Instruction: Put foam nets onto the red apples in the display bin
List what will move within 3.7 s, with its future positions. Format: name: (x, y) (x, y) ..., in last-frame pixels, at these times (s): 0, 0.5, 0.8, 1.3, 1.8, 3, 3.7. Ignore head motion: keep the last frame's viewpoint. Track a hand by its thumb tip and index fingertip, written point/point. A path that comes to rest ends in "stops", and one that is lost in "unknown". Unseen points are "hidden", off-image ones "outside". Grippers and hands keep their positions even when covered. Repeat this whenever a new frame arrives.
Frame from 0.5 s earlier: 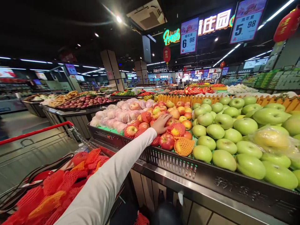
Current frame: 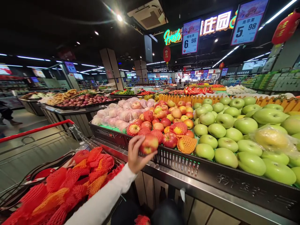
red foam net: hidden outside outside outside (136, 219) (149, 214) (145, 212)
red-yellow apple: (150, 144) outside (139, 219) (134, 223) (135, 212) (147, 211) (144, 208)
left hand: (154, 150)/(144, 138) (133, 222)/(130, 217) (135, 211)/(139, 211) (135, 221)/(137, 215) (128, 207)/(136, 205) outside/(142, 205) (137, 220)/(136, 221)

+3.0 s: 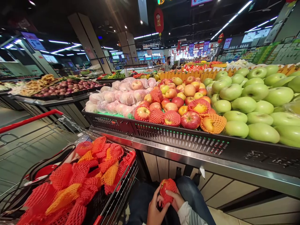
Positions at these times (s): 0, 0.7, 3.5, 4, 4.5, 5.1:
red foam net: (169, 191) (165, 190) (142, 117) stops
red-yellow apple: (167, 189) (164, 187) (142, 114) (144, 112) stops
orange foam net: hidden hidden hidden (109, 154) (110, 170) (164, 186)
left hand: (168, 202)/(161, 184) (161, 199)/(159, 199) (145, 123)/(142, 112) (102, 171)/(97, 165) (111, 173)/(108, 170) (161, 198)/(163, 189)

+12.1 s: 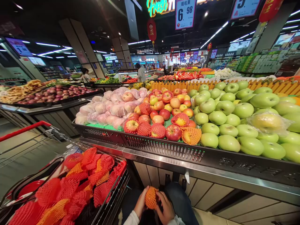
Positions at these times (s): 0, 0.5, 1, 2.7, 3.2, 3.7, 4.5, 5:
orange foam net: (151, 198) (155, 205) (149, 209) (160, 196) (153, 203) (151, 206) (153, 207) (158, 202)
small yellow-red apple: (151, 199) (152, 199) (147, 201) (160, 194) (153, 202) (151, 204) (153, 206) (157, 201)
right hand: (158, 206)/(155, 192) (155, 209)/(158, 191) (151, 219)/(148, 194) unknown

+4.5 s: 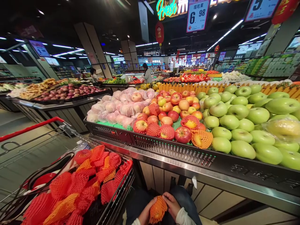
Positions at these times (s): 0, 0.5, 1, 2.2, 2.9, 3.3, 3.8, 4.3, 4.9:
orange foam net: (158, 210) (164, 205) (162, 205) (177, 121) stops
small yellow-red apple: (158, 209) (162, 204) (161, 204) (177, 121) stops
pale red apple: (167, 121) (167, 121) (167, 121) hidden (166, 120) (168, 113) (173, 122) (166, 205) (165, 200)
left hand: (155, 197)/(162, 200) (167, 217)/(163, 197) (159, 220)/(163, 194) (175, 126)/(175, 118) (172, 125)/(162, 120) (171, 120)/(166, 107) (174, 128)/(171, 118) (163, 222)/(171, 196) (106, 173)/(98, 170)
right hand: (163, 196)/(163, 199) (164, 188)/(155, 199) unknown

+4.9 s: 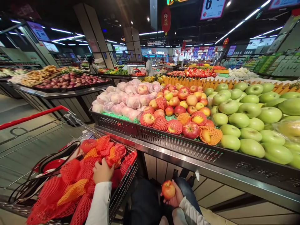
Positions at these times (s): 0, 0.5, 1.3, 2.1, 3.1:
orange foam net: (113, 156) (113, 156) (116, 162) (123, 160) (163, 187)
left hand: (113, 162)/(105, 158) (109, 165)/(106, 162) (111, 162)/(109, 155) (122, 166)/(120, 160) (164, 185)/(160, 194)

